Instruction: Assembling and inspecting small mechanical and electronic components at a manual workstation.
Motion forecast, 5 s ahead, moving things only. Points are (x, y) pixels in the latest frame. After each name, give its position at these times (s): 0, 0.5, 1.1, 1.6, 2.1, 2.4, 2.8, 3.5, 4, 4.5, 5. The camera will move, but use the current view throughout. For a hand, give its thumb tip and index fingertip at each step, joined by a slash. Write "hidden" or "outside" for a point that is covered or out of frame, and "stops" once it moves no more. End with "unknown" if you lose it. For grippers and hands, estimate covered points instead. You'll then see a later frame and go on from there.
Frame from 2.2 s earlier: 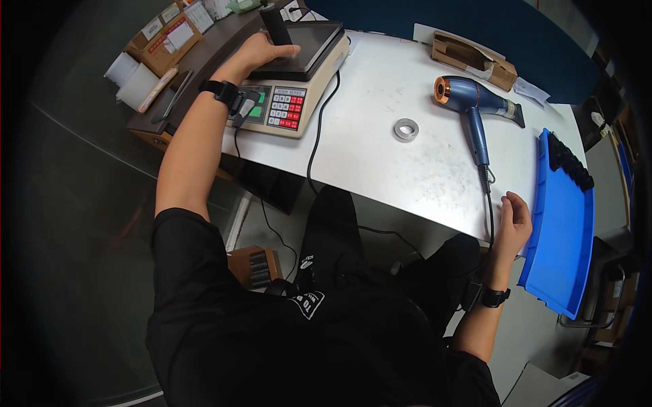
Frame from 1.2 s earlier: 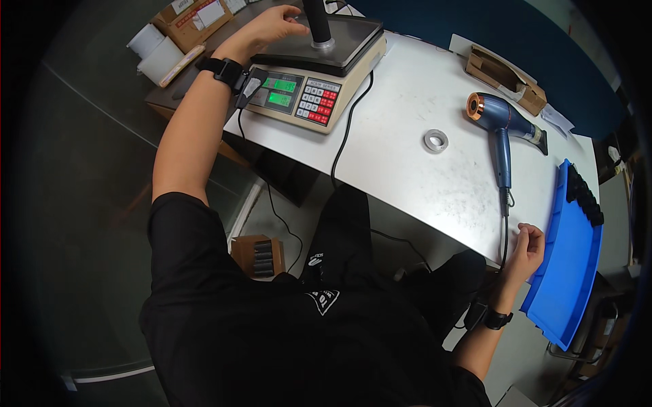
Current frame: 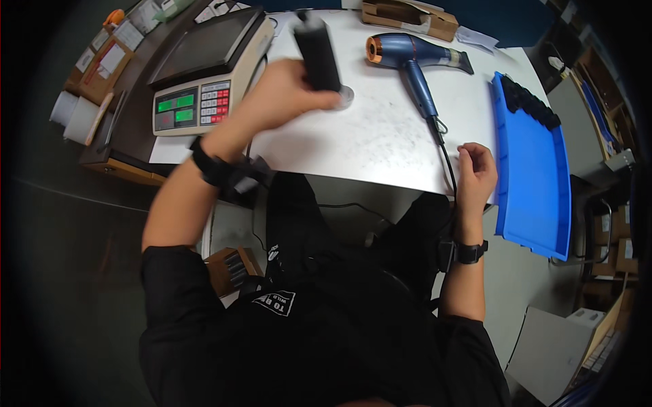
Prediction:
black cylinder with metal ends: (319, 57) (385, 133) (387, 135) (395, 136) (388, 136) (391, 136) (398, 135) (404, 135) (406, 136) (408, 136) (404, 131)
left hand: (332, 101)/(313, 90) (385, 164)/(374, 140) (389, 168)/(378, 134) (389, 168)/(379, 134) (375, 162)/(376, 141) (377, 160)/(376, 141) (382, 160)/(373, 140) stops
right hand: (463, 149)/(463, 146) (426, 146)/(433, 124) (398, 131)/(402, 104) (418, 119)/(423, 92) (522, 183)/(532, 180) (524, 184)/(533, 178) (444, 172)/(449, 157) (404, 148)/(415, 128) (423, 127)/(427, 107) (442, 154)/(443, 128) (472, 147)/(475, 132)

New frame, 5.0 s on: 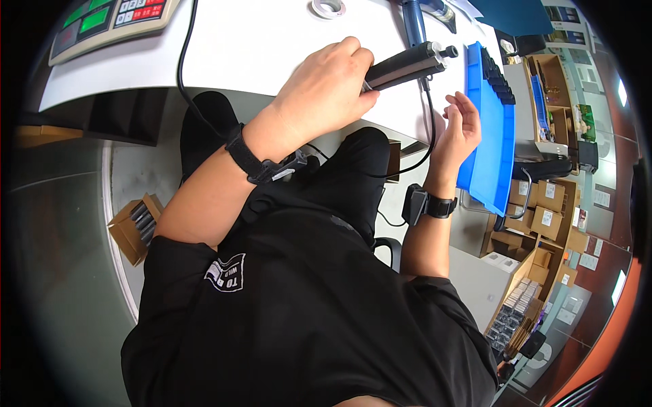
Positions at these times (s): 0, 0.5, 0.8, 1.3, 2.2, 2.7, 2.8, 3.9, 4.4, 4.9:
left hand: (370, 90)/(362, 70) (367, 74)/(355, 63) (297, 66)/(289, 70) unknown
right hand: (454, 104)/(459, 91) (454, 102)/(449, 104) (450, 104)/(443, 109) (440, 101)/(436, 107) (439, 100)/(435, 106) (437, 100)/(434, 107) (437, 100)/(434, 106) (440, 101)/(436, 106) (440, 99)/(437, 104) (452, 110)/(447, 109)

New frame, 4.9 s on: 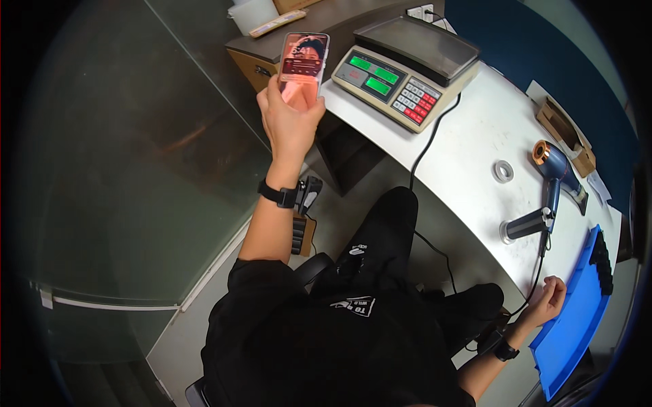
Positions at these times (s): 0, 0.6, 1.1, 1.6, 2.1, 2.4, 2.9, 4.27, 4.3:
smartphone: (302, 71) (428, 177) (444, 196) (442, 196) (440, 194) (437, 193) (438, 194) (358, 147) (359, 146)
left hand: (319, 100)/(276, 77) (425, 215)/(410, 170) (425, 214)/(439, 193) (428, 198)/(441, 191) (421, 194)/(443, 191) (417, 188)/(439, 191) (412, 185)/(441, 190) (330, 134)/(361, 138) (330, 131)/(361, 136)
right hand: (554, 280)/(552, 279) (456, 214)/(452, 195) (477, 178)/(447, 171) (480, 178)/(444, 167) (476, 177)/(440, 168) (473, 177)/(441, 167) (476, 182)/(439, 174) (486, 362)/(447, 375) (486, 367)/(450, 382)

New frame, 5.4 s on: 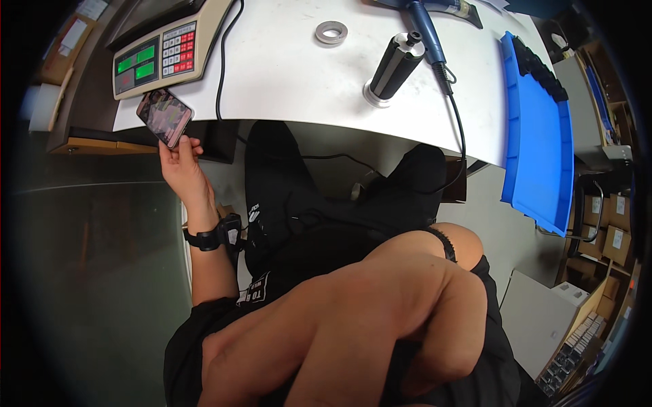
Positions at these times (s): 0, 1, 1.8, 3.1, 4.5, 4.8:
left hand: (186, 134)/(180, 126) (186, 134)/(164, 131) (184, 133)/(161, 131) unknown
right hand: (410, 390)/outside (345, 316)/(187, 341) (439, 299)/(350, 332) (462, 361)/(411, 379) (480, 133)/(471, 157) (498, 104)/(486, 119)

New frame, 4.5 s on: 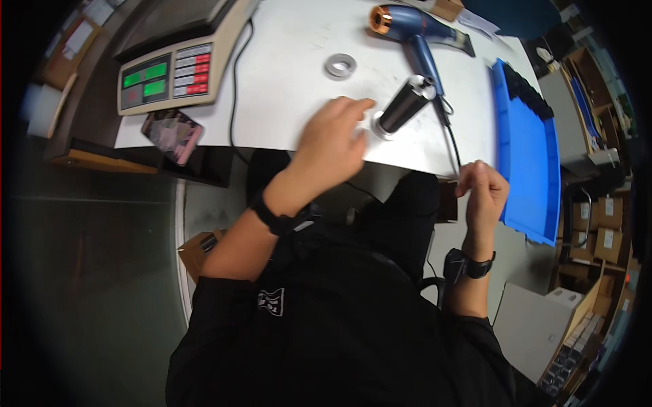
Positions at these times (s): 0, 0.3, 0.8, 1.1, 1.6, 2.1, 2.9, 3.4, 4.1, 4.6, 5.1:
black cylinder with metal ends: (402, 107) (403, 108) (333, 28) outside outside outside outside outside (363, 83) (368, 88) (368, 88)
left hand: (371, 126)/(370, 112) (395, 133)/(386, 116) (361, 88)/(331, 78) (208, 4)/(188, 7) (193, 7)/(167, 14) (155, 6)/(144, 8) (192, 6)/(176, 8) (185, 2)/(170, 10) (372, 116)/(355, 107) (356, 126)/(336, 96) (275, 145)/(275, 157)
right hand: (476, 161)/(467, 183) (490, 131)/(479, 146) (481, 133)/(471, 145) (480, 135)/(471, 146) (481, 136)/(473, 147) (480, 136)/(471, 146) (479, 136)/(472, 146) (471, 133)/(465, 144) (476, 135)/(469, 144) (480, 137)/(473, 144) (478, 136)/(480, 147)

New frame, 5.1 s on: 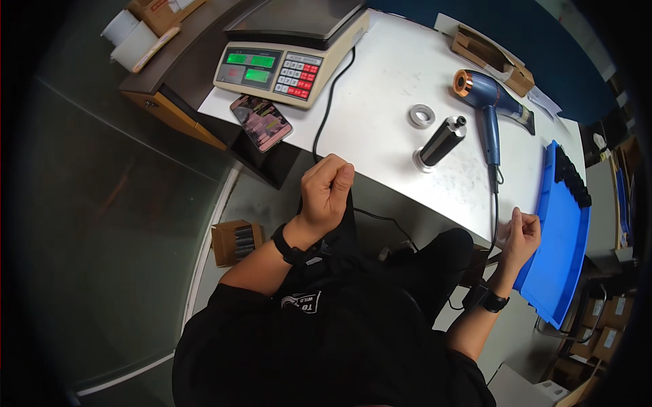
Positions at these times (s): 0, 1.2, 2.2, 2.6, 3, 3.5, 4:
left hand: (353, 166)/(348, 176) (270, 157)/(259, 141) (260, 154)/(263, 138) (253, 151)/(260, 135) (248, 145)/(255, 138) stops

